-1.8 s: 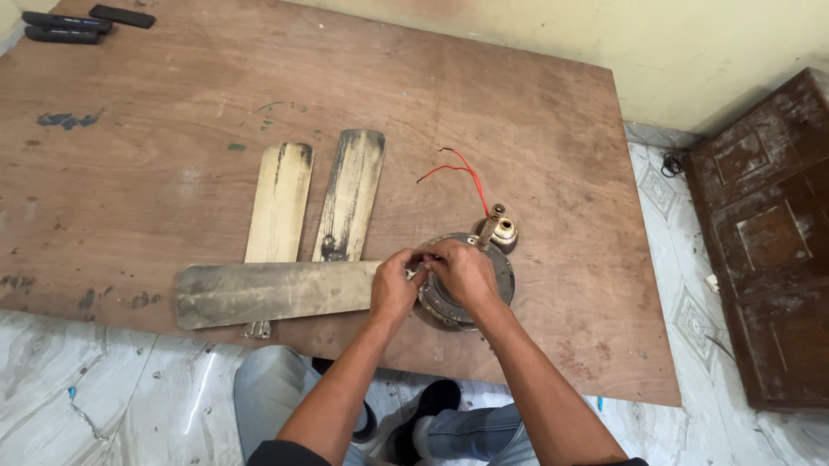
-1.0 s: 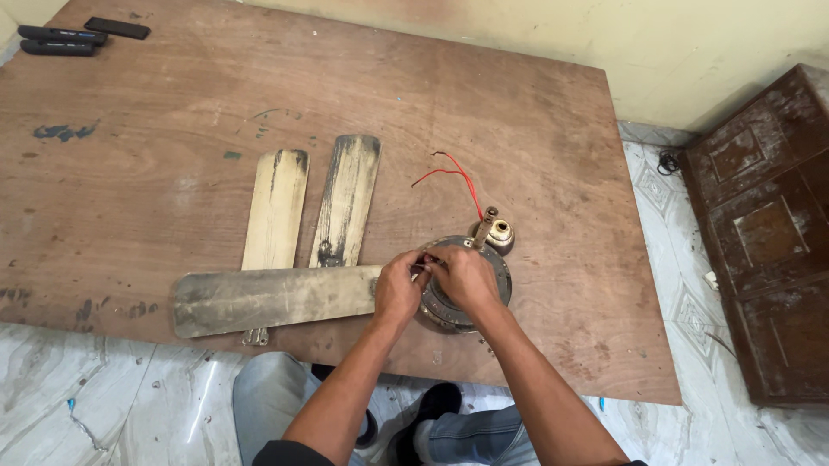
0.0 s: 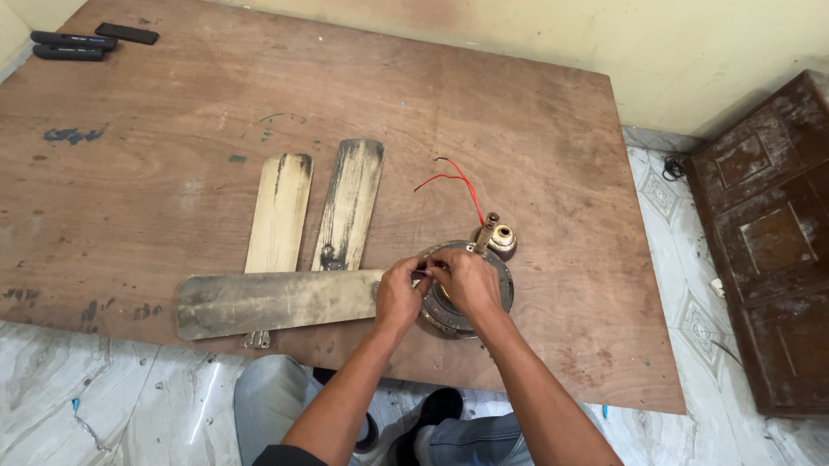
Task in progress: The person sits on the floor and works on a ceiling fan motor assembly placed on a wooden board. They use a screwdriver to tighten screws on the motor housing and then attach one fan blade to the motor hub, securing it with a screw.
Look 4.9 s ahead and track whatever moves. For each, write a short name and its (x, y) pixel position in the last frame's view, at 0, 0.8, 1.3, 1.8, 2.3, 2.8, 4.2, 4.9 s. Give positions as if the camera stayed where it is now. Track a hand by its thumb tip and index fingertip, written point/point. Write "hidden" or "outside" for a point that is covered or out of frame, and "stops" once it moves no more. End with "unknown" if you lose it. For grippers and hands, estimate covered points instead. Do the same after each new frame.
red-handled screwdriver: (421, 271) (421, 270) (421, 270) (421, 270) (422, 269) (433, 263) (436, 274) (440, 271)
right hand: (430, 271)/(433, 262) (429, 271)/(434, 261) (431, 271)/(431, 257) (433, 270)/(432, 258) (431, 269)/(434, 258) (464, 297)/(468, 292) (478, 346)/(483, 298) (473, 338)/(485, 297)

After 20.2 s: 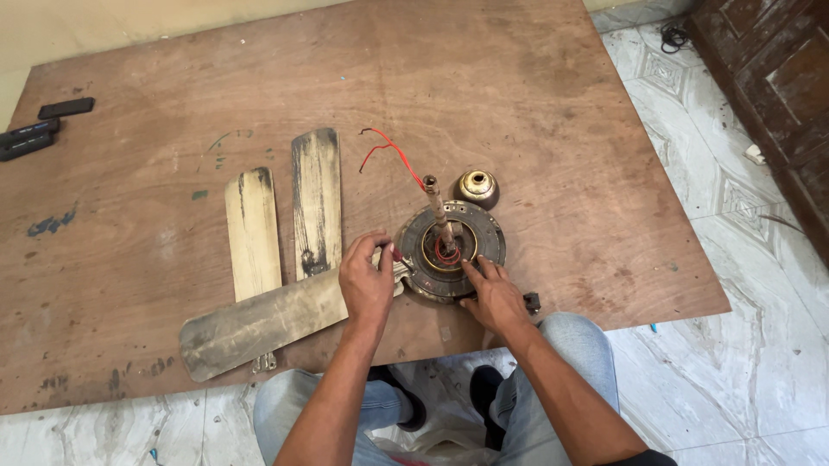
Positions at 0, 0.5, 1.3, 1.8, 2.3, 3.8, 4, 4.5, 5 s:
left hand: (391, 247)/(387, 241) (393, 248)/(385, 240) (390, 248)/(387, 239) (391, 247)/(387, 238) (388, 249)/(384, 237) (395, 253)/(389, 231) (402, 244)/(393, 253) (387, 269)/(373, 272) (383, 263)/(380, 255)

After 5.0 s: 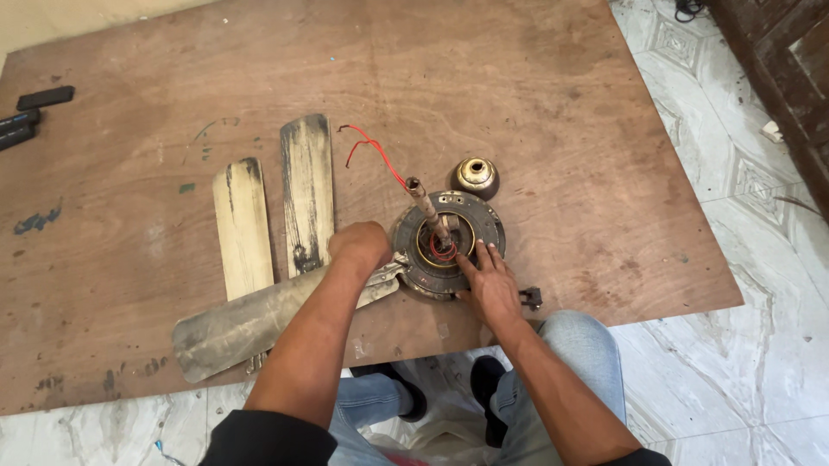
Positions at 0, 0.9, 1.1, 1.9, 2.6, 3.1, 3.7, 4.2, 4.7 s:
red-handled screwdriver: hidden hidden hidden hidden (428, 324) (444, 322) (489, 299) (481, 326) (471, 325)
dusty grey-beige fan blade: (273, 317) (273, 317) (273, 317) (277, 315) (277, 301) stops
left hand: (378, 256)/(375, 248) (382, 261)/(375, 258) (376, 256)/(376, 252) (381, 265)/(381, 265) (437, 343)/(435, 333) (444, 348)/(440, 333) (388, 329)/(385, 322) stops
right hand: (461, 297)/(459, 252) (462, 298)/(460, 254) (463, 299)/(459, 255) (464, 299)/(462, 257) (436, 325)/(429, 331) (435, 334)/(434, 329) (481, 300)/(502, 281) (474, 309)/(495, 282) (466, 312)/(489, 286)

